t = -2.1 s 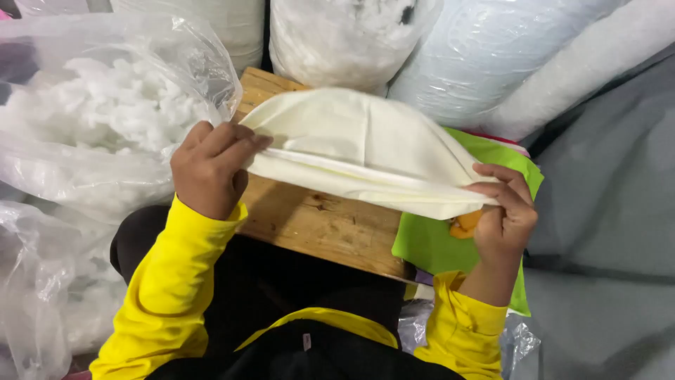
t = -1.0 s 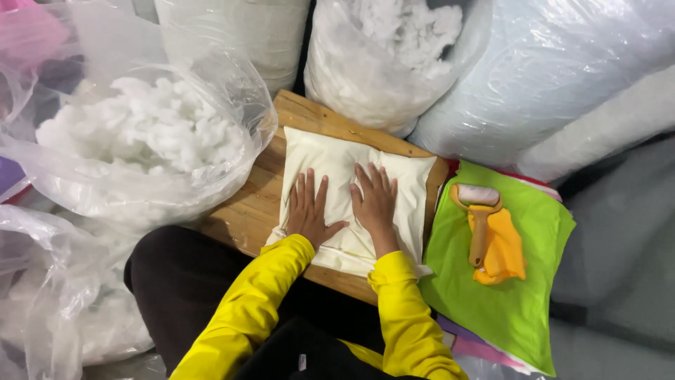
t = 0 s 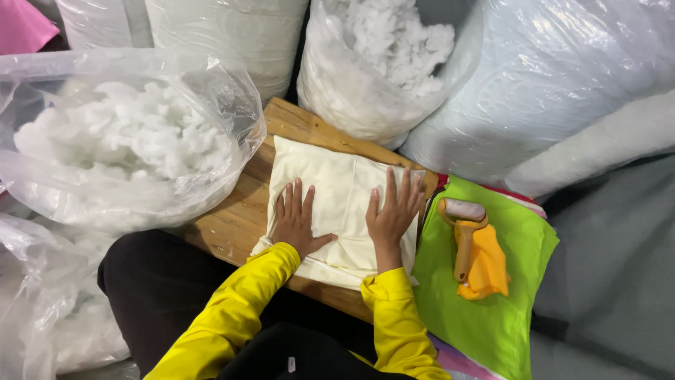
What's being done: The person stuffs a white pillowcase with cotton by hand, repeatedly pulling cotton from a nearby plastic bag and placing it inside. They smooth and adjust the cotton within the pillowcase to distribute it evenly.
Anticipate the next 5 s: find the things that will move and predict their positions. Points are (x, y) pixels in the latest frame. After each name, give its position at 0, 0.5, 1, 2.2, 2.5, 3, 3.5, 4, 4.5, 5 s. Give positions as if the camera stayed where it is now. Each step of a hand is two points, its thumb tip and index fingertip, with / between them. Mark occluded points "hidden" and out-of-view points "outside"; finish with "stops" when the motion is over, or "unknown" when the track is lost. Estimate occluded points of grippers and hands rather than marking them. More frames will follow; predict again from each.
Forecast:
cream-white pillowcase: (340, 213) (353, 216) (350, 214) (358, 214) (356, 216) (388, 198) (331, 215) (333, 221) (337, 222) (341, 227)
left hand: (336, 239)/(311, 186) (300, 175)/(277, 153) (325, 170)/(299, 146) (360, 215)/(359, 181) (339, 250)/(330, 212) (369, 293)/(387, 249) (328, 286)/(328, 284) (330, 211)/(330, 183) (333, 193)/(326, 164) (346, 185)/(332, 163)
right hand: (372, 189)/(387, 168) (441, 195)/(446, 187) (400, 184)/(408, 174) (372, 220)/(382, 198) (385, 251)/(405, 231) (358, 270)/(383, 227) (323, 247)/(327, 220) (335, 216)/(343, 190) (361, 198)/(372, 176) (365, 183)/(375, 174)

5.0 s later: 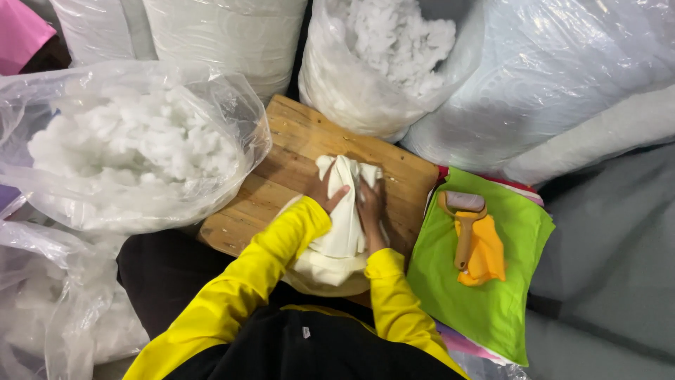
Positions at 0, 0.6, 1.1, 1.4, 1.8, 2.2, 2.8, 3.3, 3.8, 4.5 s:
cream-white pillowcase: (337, 224) (341, 224) (332, 218) (331, 224) (334, 218) (335, 219) (365, 226) (344, 225) (361, 227) (366, 221)
left hand: (341, 181)/(326, 160) (336, 188)/(330, 165) (341, 219)/(337, 186) (327, 213)/(313, 178) (317, 224)/(309, 192) (267, 258)/(264, 243) (284, 195)/(297, 168) (271, 184)/(298, 173) (331, 199)/(342, 191) (297, 200)/(294, 196)
right hand: (359, 179)/(369, 170) (345, 187)/(349, 169) (345, 208)/(350, 189) (360, 213)/(368, 191) (371, 234)/(372, 214) (392, 268)/(390, 263) (462, 232)/(446, 224) (419, 232)/(417, 225) (467, 218)/(445, 214) (459, 221)/(449, 207)

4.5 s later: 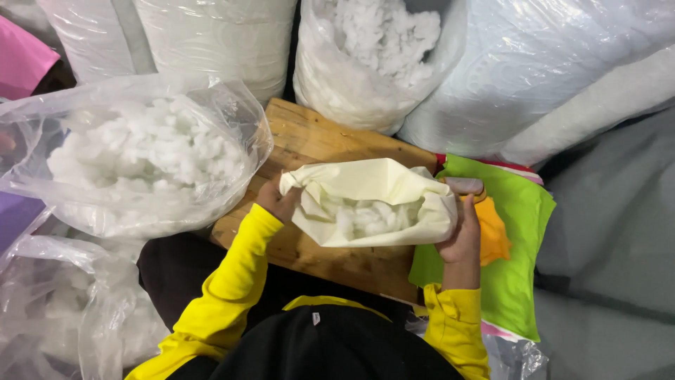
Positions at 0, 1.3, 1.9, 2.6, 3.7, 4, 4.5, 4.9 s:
cream-white pillowcase: (369, 205) (349, 215) (352, 217) (351, 210) (363, 203) (363, 196) (354, 202) (349, 204)
left hand: (300, 189)/(297, 185) (280, 187)/(288, 174) (336, 221)/(346, 190) (321, 214)/(334, 199) (347, 232)/(348, 223) (348, 218)/(346, 220) (352, 215)/(342, 212) (327, 185)/(342, 161)
right hand: (460, 198)/(450, 185) (363, 213)/(377, 206) (378, 246)/(377, 212) (385, 233)/(376, 206) (389, 247)/(388, 235) (409, 236)/(406, 238) (408, 221)/(410, 222) (366, 231)/(364, 225)

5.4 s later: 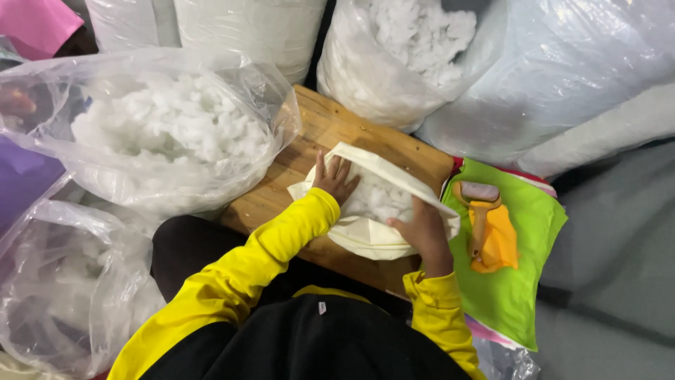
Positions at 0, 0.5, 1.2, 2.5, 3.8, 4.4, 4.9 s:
handful of white cotton: hidden hidden (202, 150) (371, 153) (364, 193) (366, 178) (348, 159)
left hand: (345, 195)/(357, 179) (351, 206)/(365, 181) (208, 186)/(178, 125) (364, 162)/(363, 124) (343, 188)/(336, 172) (362, 181)/(361, 157) (356, 173)/(348, 150)
right hand: (386, 220)/(410, 192) (400, 230)/(404, 202) (224, 173)/(192, 123) (353, 167)/(361, 154) (380, 227)/(383, 200) (370, 187)/(373, 184) (377, 201)/(368, 184)

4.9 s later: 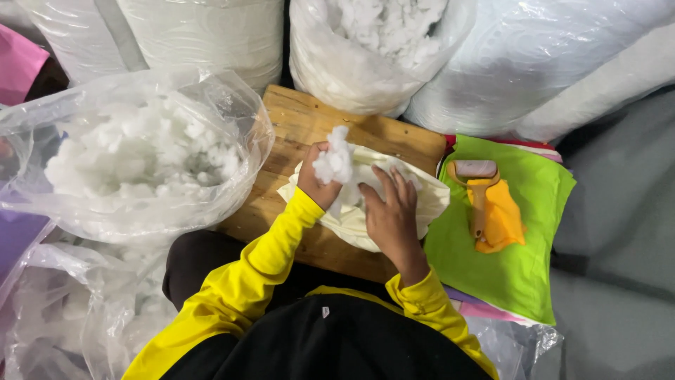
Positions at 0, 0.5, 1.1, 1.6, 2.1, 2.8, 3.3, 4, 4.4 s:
handful of white cotton: (335, 160) (341, 168) (347, 176) (343, 175) (339, 171) (347, 182) (339, 188) (370, 187) (373, 196)
left hand: (346, 174)/(334, 151) (342, 183)/(334, 155) (340, 189)/(343, 164) (335, 171)/(336, 156) (335, 165)/(329, 155) (332, 184)/(336, 181) (331, 197)/(331, 184) (345, 176)/(352, 173) (337, 194)/(339, 182)
right hand: (371, 200)/(360, 184) (366, 201)/(370, 179) (406, 198)/(408, 192) (369, 212)/(373, 200) (365, 212)/(367, 186) (372, 160)/(370, 165) (347, 183)/(346, 180) (410, 199)/(400, 190) (400, 210)/(404, 207)

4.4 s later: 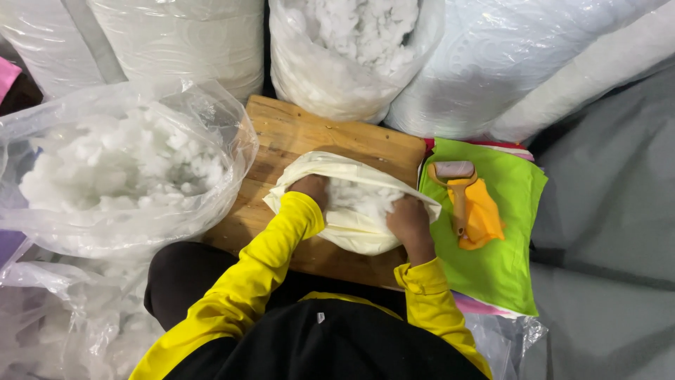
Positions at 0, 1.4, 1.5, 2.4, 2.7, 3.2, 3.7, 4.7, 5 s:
cream-white pillowcase: (353, 202) (369, 188) (370, 182) (373, 200) (366, 209) (355, 203) (363, 203) stops
left hand: (326, 197)/(328, 185) (291, 181)/(294, 178) (278, 173)/(274, 169) (309, 187)/(325, 166) (298, 182)/(304, 160) (324, 181)/(334, 170) (334, 210)/(338, 207) (357, 217)/(357, 198) (356, 218)/(359, 193)
right hand: (388, 211)/(391, 208) (441, 194)/(434, 197) (457, 196)/(442, 188) (368, 214)/(366, 190) (379, 231)/(369, 213) (375, 226)/(373, 211) (391, 210)/(388, 185) (389, 219)/(376, 222) (407, 206)/(400, 201)

